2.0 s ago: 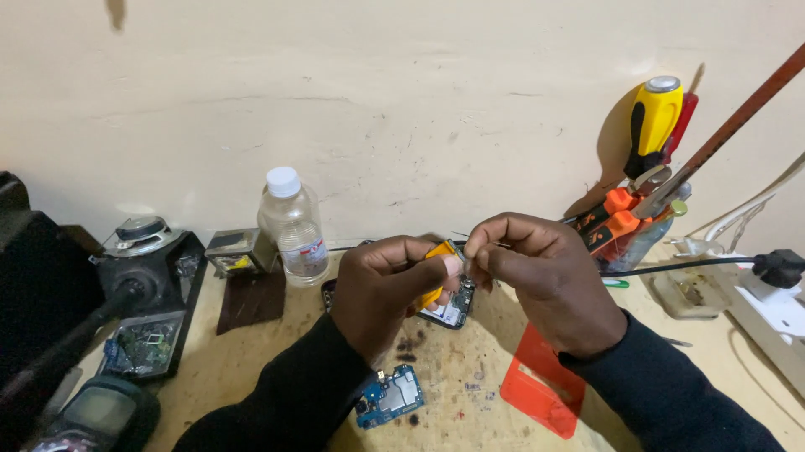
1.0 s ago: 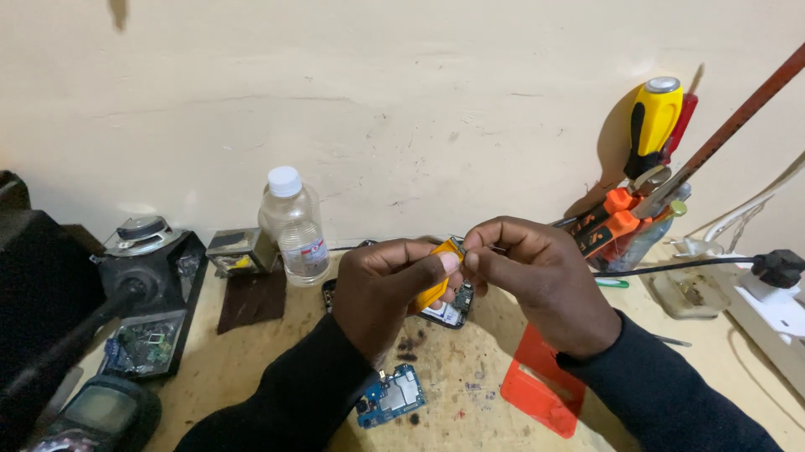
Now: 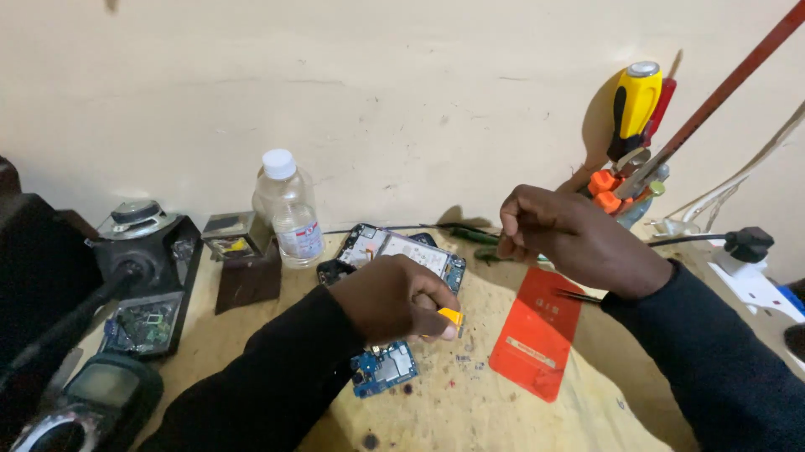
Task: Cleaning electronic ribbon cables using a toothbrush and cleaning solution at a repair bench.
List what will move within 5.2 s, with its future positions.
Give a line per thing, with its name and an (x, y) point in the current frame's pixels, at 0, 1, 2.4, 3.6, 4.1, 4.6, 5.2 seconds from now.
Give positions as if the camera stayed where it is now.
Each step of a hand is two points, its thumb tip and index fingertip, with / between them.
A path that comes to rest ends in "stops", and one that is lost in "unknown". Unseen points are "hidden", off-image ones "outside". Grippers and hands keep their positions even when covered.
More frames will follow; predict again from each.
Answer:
orange and black ribbon cable: (449, 316) (409, 240) (416, 306) (433, 338) stops
blue phone circuit board: (384, 368) (381, 377) hidden (409, 260) stops
clear plastic bottle with white cap: (289, 211) (289, 211) (289, 211) (289, 211) (289, 211) (298, 201) (345, 190)
green toothbrush: (493, 256) (493, 256) (493, 256) hidden (498, 252) (500, 225) (466, 221)
left hand: (448, 324)/(451, 313) (411, 242)/(422, 233) (402, 253)/(412, 251) (252, 117)/(191, 83) (332, 166)/(254, 140) (331, 210)/(272, 173) (344, 213)/(361, 150)
right hand: (517, 233)/(505, 242) (391, 400)/(382, 362) (411, 279)/(389, 244) (487, 248)/(456, 258) (524, 248)/(515, 246) (513, 229)/(503, 221) (472, 228)/(449, 221)

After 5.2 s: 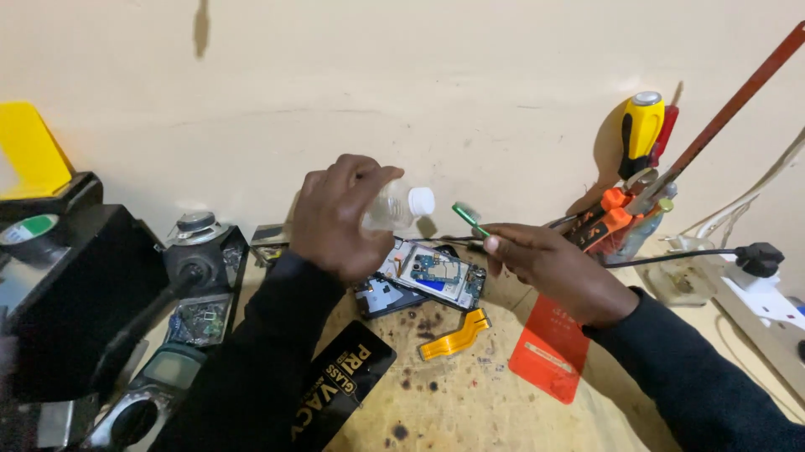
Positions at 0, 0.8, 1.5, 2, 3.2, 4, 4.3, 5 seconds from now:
clear plastic bottle with white cap: (384, 207) (433, 253) (433, 248) stops
green toothbrush: (488, 236) (504, 302) stops
left hand: (381, 228)/(397, 173) (409, 274)/(468, 244) (406, 268)/(468, 248) (403, 263)/(466, 247) (410, 254)/(470, 248) (420, 250)/(475, 246) (416, 252)/(472, 244) (407, 259)/(470, 240)
right hand: (494, 243)/(473, 236) (502, 305)/(485, 301) (506, 305)/(490, 304) (511, 305)/(493, 303) (503, 308)/(492, 312) (502, 310)/(488, 310) (505, 308)/(491, 308) (507, 304)/(495, 307)

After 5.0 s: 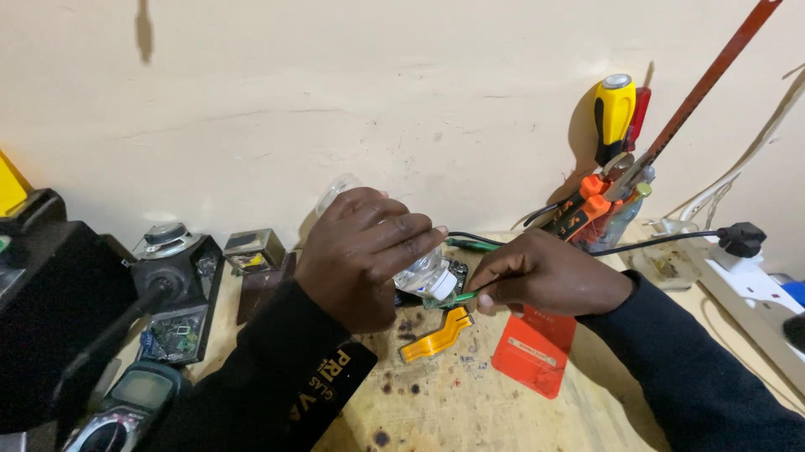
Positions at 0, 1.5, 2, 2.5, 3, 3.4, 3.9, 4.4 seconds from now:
orange and black ribbon cable: (438, 339) (438, 339) (438, 339) (438, 339) (438, 339) (436, 341) (445, 322) (460, 325)
clear plastic bottle with white cap: (391, 244) (392, 245) (392, 245) (392, 245) (287, 214) (291, 239) stops
green toothbrush: (473, 295) (473, 297) (473, 297) (472, 298) (482, 294) (482, 295) (491, 290) (497, 270)
left hand: (373, 259)/(437, 235) (378, 255)/(440, 239) (382, 255)/(442, 239) (380, 258)/(440, 237) (298, 223)/(278, 161) (313, 239)/(281, 187) (425, 224)/(431, 259) (449, 235)/(498, 308)
right hand: (481, 299)/(470, 303) (478, 302)/(468, 306) (474, 300)/(466, 307) (473, 303)/(463, 307) (483, 302)/(465, 298) (463, 315)/(433, 296) (468, 302)/(458, 305) (481, 288)/(475, 274)

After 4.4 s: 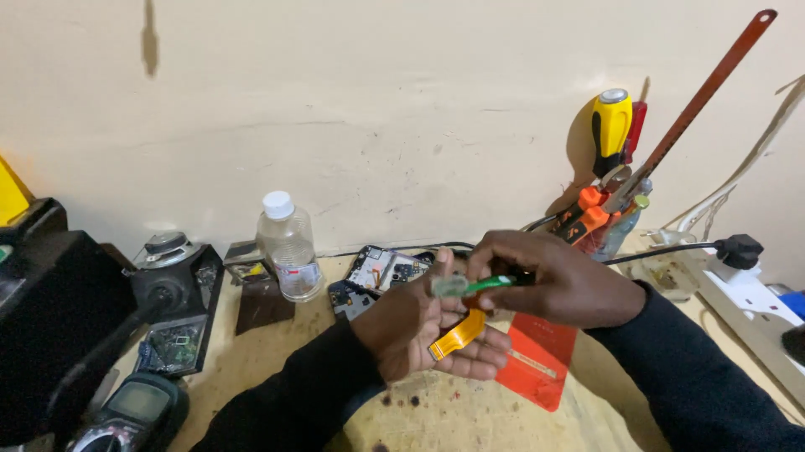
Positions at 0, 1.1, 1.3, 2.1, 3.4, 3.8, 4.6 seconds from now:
orange and black ribbon cable: (458, 336) (423, 281) (428, 288) (429, 284) (432, 290) (423, 281) (429, 288)
green toothbrush: (496, 281) (470, 254) (466, 249) (465, 247) (459, 248) (468, 247) (467, 247)
left hand: (447, 246)/(497, 319) (427, 249)/(439, 247) (435, 253)/(447, 252) (433, 251)/(446, 239) (439, 253)/(454, 246) (432, 250)/(446, 241) (436, 255)/(451, 246)
right hand: (479, 299)/(474, 285) (475, 261)/(474, 254) (473, 257)/(473, 249) stops

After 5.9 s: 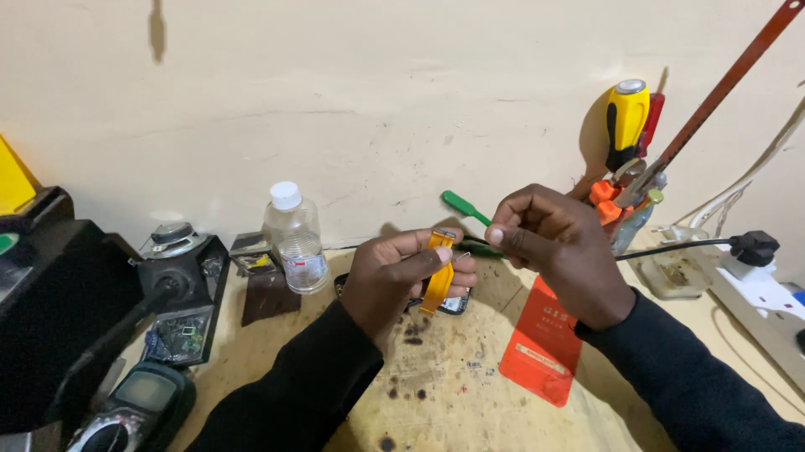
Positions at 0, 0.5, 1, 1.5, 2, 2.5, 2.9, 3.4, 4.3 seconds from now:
green toothbrush: (485, 221) (497, 216) (493, 221) (483, 241) (488, 222) (473, 237) (476, 232) (492, 231) (491, 209)
left hand: (447, 250)/(459, 237) (438, 242)/(449, 230) (449, 245)/(459, 233) (441, 246)/(456, 242) (451, 247)/(461, 239) (444, 242)/(457, 241) (443, 242)/(451, 231) (436, 235)/(451, 224) (455, 242)/(462, 219)
right hand: (488, 232)/(494, 227) (505, 223)/(508, 219) (501, 231)/(504, 225) (484, 247)/(489, 240) (493, 233)/(501, 223) (476, 248)/(479, 237) (478, 242)/(484, 233) (495, 238)/(497, 229) (492, 219)/(492, 224)

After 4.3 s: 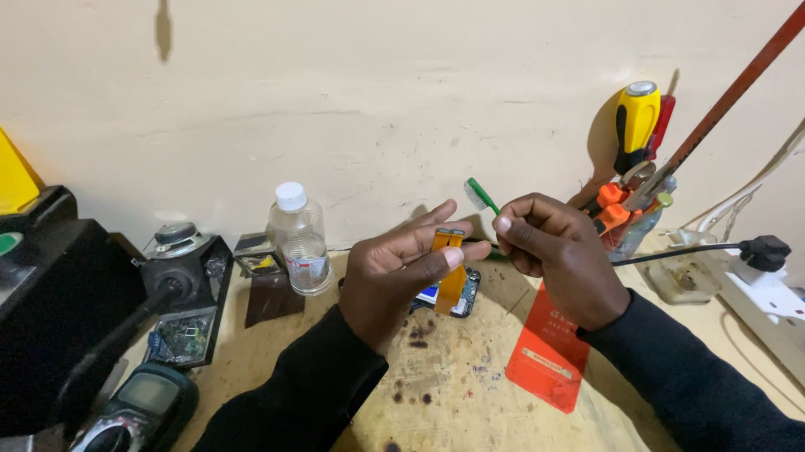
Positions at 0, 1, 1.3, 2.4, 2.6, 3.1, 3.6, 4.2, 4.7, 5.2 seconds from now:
orange and black ribbon cable: (450, 272) (449, 278) (452, 295) (437, 244) (437, 242) (437, 238) (437, 241) (448, 238) (452, 229) (452, 268)
green toothbrush: (497, 211) (502, 215) (491, 236) (501, 238) (503, 238) (504, 246) (499, 248) (503, 246) (504, 242) (510, 241)
left hand: (462, 245)/(469, 222) (470, 254)/(455, 216) (477, 273)/(453, 221) (456, 261)/(459, 262) (457, 261)/(458, 263) (446, 250)/(456, 262) (448, 254)/(452, 265) (429, 249)/(435, 188) (422, 243)/(448, 199) (455, 256)/(469, 248)
right hand: (499, 222)/(498, 227) (494, 231)/(486, 234) (476, 258)/(472, 255) (481, 260)/(473, 250) (482, 264)/(474, 253) (475, 283)/(472, 260) (468, 281)/(468, 265) (469, 277)/(474, 265) (471, 271)/(476, 260) (480, 261)/(470, 253)

